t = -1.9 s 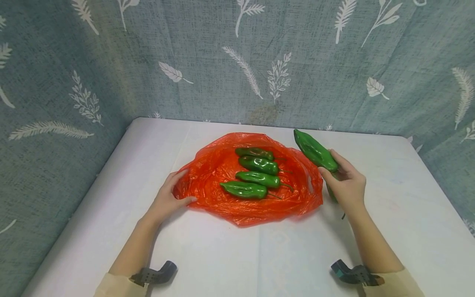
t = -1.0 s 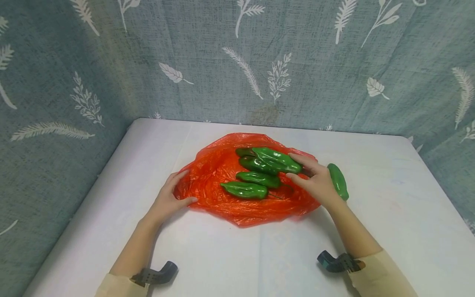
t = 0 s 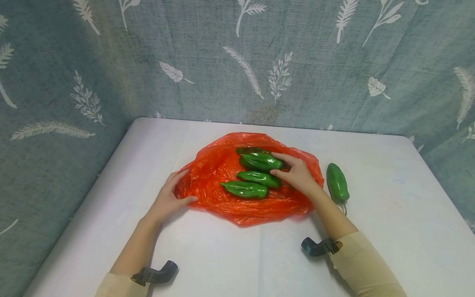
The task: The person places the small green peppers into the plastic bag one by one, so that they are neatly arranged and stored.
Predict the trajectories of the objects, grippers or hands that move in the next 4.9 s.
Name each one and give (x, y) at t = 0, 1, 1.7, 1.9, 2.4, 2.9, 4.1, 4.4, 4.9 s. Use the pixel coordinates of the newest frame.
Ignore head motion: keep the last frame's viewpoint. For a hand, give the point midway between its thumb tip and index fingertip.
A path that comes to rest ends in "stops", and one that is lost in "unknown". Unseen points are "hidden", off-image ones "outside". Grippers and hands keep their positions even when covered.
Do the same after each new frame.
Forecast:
right hand: (264, 163) (269, 163) (285, 161) (293, 158) (310, 154) (328, 157) (337, 170) (336, 170) (333, 175)

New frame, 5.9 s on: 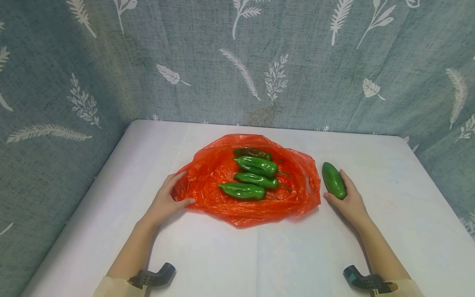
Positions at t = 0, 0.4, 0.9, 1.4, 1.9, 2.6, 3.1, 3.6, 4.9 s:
plump green pepper: (334, 181) (336, 180) (337, 179) (342, 174) (343, 172) (342, 170) (340, 168) (335, 169) (295, 165)

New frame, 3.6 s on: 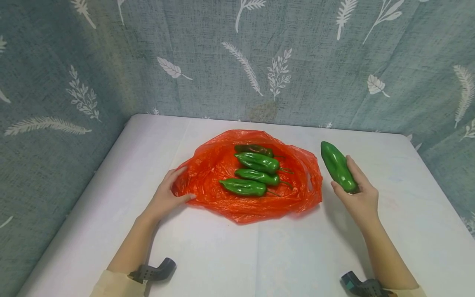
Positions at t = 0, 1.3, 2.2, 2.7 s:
plump green pepper: (338, 167) (297, 163) (258, 170) (249, 177)
right hand: (332, 170) (292, 168) (255, 174) (246, 180)

